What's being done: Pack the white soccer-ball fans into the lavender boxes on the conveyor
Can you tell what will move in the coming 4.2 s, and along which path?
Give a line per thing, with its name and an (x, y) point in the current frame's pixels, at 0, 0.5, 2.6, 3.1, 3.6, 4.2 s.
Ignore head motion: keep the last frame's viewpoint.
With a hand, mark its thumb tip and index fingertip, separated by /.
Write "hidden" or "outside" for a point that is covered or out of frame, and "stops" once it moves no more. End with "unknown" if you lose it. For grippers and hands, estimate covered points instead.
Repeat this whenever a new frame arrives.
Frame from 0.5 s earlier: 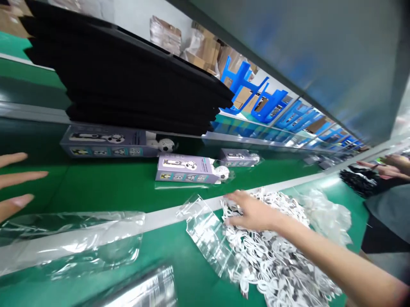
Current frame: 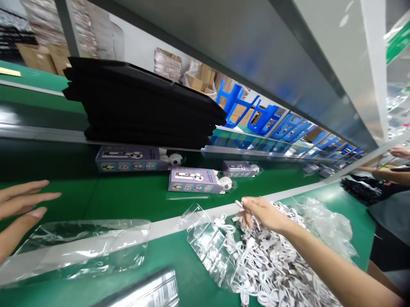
coiled white USB cable: (243, 211) (171, 152) hidden hidden hidden hidden
white soccer-ball fan: hidden outside outside (81, 199) (154, 182) (172, 173)
clear plastic bag: hidden hidden outside (94, 201) (159, 185) (171, 176)
right hand: (242, 197)/(247, 214) (175, 152)/(176, 155) outside (103, 202)/(101, 192) (152, 187)/(157, 174) (173, 184)/(173, 174)

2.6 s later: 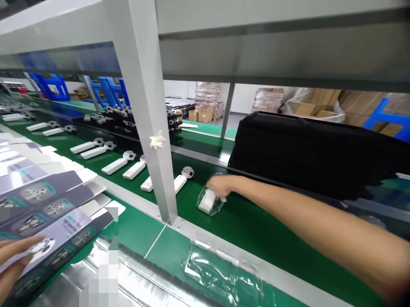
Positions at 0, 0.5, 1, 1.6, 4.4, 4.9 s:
white soccer-ball fan: (211, 196) (253, 216) (325, 233) (355, 232) hidden hidden
clear plastic bag: (211, 200) (254, 222) (343, 244) (361, 234) hidden hidden
white soccer-ball fan: (181, 180) (181, 180) (181, 180) (181, 180) (261, 216) (306, 221)
clear plastic bag: hidden hidden hidden hidden (259, 224) (365, 250)
right hand: (217, 198)/(209, 195) (263, 225)/(257, 214) (310, 234)/(304, 217) (338, 244)/(329, 228) (267, 223)/(259, 216) (376, 266)/(355, 241)

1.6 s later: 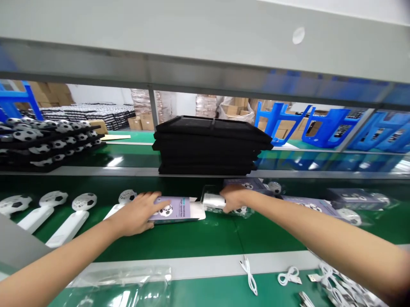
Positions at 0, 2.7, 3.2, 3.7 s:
lavender fan box: (174, 209) hidden hidden (292, 229)
white soccer-ball fan: (223, 203) hidden hidden (327, 227)
clear plastic bag: (221, 205) hidden hidden (336, 228)
white soccer-ball fan: (122, 205) (190, 213) (215, 204) (222, 234)
clear plastic bag: hidden (150, 233) (210, 222) (236, 251)
right hand: (224, 215)/(223, 203) (172, 223)/(166, 219) (222, 225)/(217, 212) (235, 251)/(228, 234)

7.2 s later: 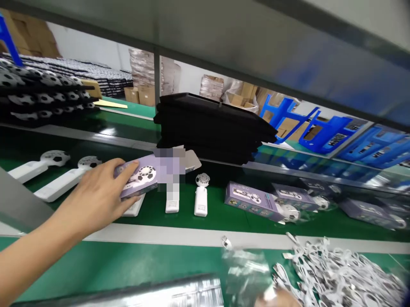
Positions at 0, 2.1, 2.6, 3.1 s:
lavender fan box: (154, 171) (221, 169) stops
clear plastic bag: (247, 273) hidden (251, 175) (251, 175)
white soccer-ball fan: (172, 196) (172, 196) (218, 200) (265, 214)
clear plastic bag: hidden hidden (220, 206) (259, 218)

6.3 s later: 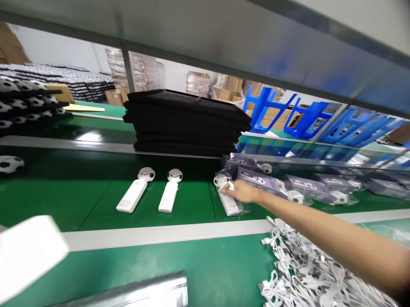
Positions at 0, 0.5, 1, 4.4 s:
lavender fan box: hidden hidden (229, 184) (276, 193)
white soccer-ball fan: (227, 196) (235, 195) (245, 202) (313, 205)
clear plastic bag: (232, 200) (239, 202) (249, 208) (323, 209)
right hand: (226, 188)/(234, 195) (238, 191)/(229, 197) (241, 204)/(241, 194) (208, 250)/(205, 231)

